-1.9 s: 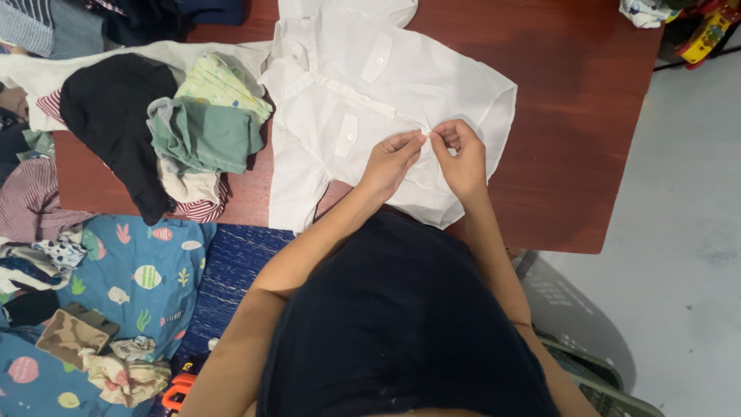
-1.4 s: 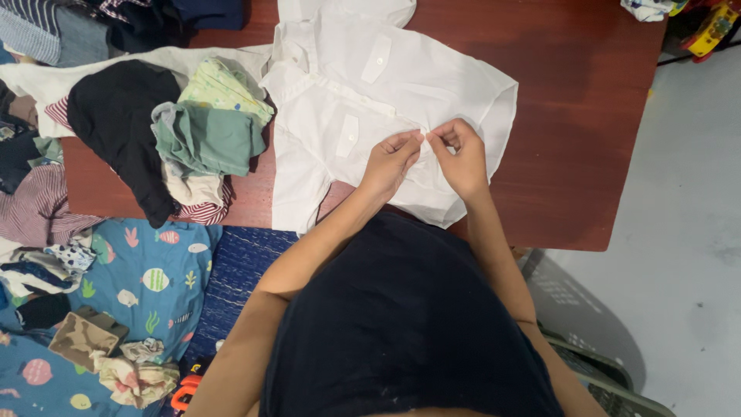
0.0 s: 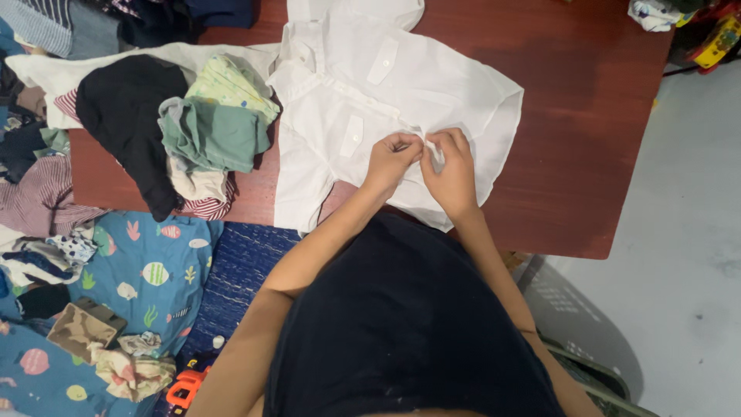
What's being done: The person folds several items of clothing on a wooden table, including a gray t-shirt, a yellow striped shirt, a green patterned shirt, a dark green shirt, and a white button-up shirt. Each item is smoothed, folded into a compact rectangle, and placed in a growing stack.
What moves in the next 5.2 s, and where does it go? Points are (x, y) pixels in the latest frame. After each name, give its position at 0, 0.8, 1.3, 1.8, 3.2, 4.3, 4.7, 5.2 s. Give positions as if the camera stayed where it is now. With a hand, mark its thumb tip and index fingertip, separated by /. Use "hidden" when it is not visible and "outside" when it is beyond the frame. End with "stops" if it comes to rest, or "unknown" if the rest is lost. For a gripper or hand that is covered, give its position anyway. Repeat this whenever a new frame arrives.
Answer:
white button-up shirt: (396, 116) (395, 115) (395, 117) (402, 117) (400, 129) (397, 125) (396, 120) (417, 82)
left hand: (420, 143)/(420, 142) (418, 140)/(419, 144) (403, 139)/(405, 135) (320, 87)/(310, 66) outside outside (357, 21)/(341, 17) outside
right hand: (426, 151)/(429, 140) (425, 145)/(428, 141) (466, 133)/(474, 129) (461, 142)/(488, 128) (511, 111)/(528, 97) (501, 93)/(505, 91) (520, 71)/(528, 73) outside

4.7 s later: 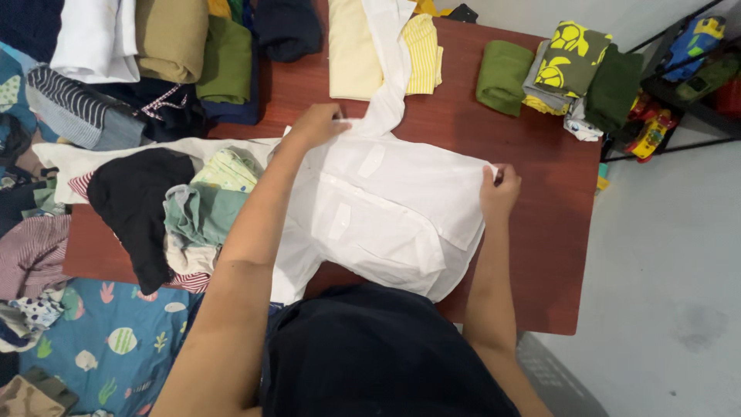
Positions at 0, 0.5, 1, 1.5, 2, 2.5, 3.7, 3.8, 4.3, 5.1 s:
white button-up shirt: (382, 204) (401, 173) (400, 174) (399, 173) (401, 176) (399, 184) (402, 188) (404, 187) (405, 196) (400, 213)
left hand: (351, 126)/(338, 122) (343, 93)/(344, 90) (385, 93)/(371, 73) (393, 86)/(391, 79) (381, 73)/(381, 66) (396, 131)/(404, 120) (341, 226)/(343, 212) (340, 227)/(341, 211) (329, 236)/(308, 221) (314, 245)/(308, 237)
right hand: (487, 168)/(494, 170) (504, 106)/(510, 101) (480, 154)/(497, 156) (475, 169)/(494, 169) (481, 201)/(494, 203) (474, 161)/(496, 136) (465, 227)/(475, 226) (480, 218)/(487, 218) (461, 253)/(473, 263) (442, 304)/(461, 298)

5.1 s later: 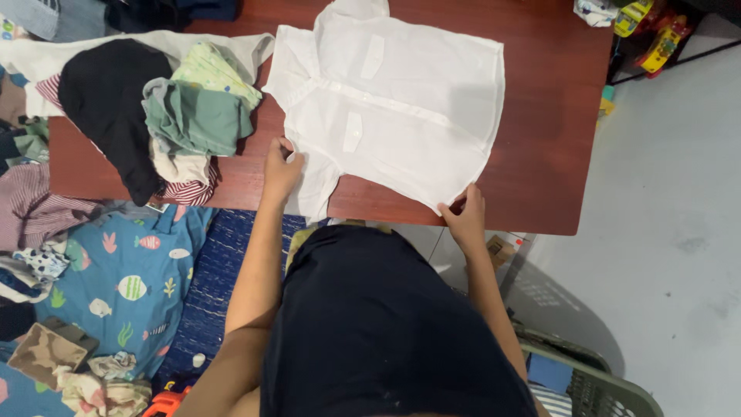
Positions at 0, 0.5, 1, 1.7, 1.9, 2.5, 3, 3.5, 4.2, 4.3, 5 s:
white button-up shirt: (391, 107) (377, 96) (374, 93) (379, 108) (379, 108) (381, 101) (386, 94) (387, 95) (385, 100) (383, 100) (388, 96)
left hand: (300, 152)/(293, 145) (292, 153)/(294, 125) (342, 128)/(339, 101) (300, 181)/(287, 176) (319, 219)/(294, 212) (318, 191)/(325, 184) (324, 41)/(346, 37) (309, 78)/(296, 72) (302, 91)/(294, 88) (302, 90)/(293, 88) (307, 114)/(304, 84)
right hand: (439, 204)/(458, 195) (451, 143)/(464, 125) (368, 128)/(371, 99) (427, 187)/(438, 160) (429, 202)/(431, 183) (451, 170)/(451, 167) (463, 124)/(465, 129) (464, 125)/(468, 131) (470, 115)/(475, 121) (470, 112)/(475, 118) (427, 118)/(444, 90)

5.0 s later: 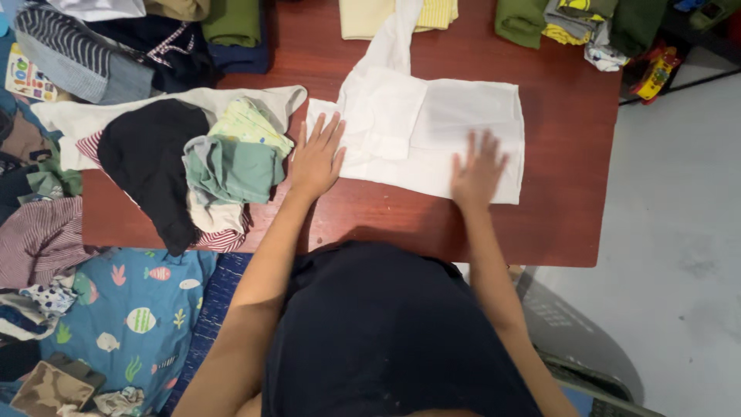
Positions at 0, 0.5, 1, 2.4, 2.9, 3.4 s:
left hand: (342, 150)/(342, 122) (345, 150)/(328, 135) (342, 149)/(330, 128) (352, 158)/(358, 142) (349, 161)/(356, 148) (376, 152)/(374, 120)
right hand: (455, 156)/(473, 130) (381, 158)/(377, 130) (465, 97)/(453, 85) (509, 166)/(513, 169) (506, 170)/(523, 159) (431, 164)/(444, 137)

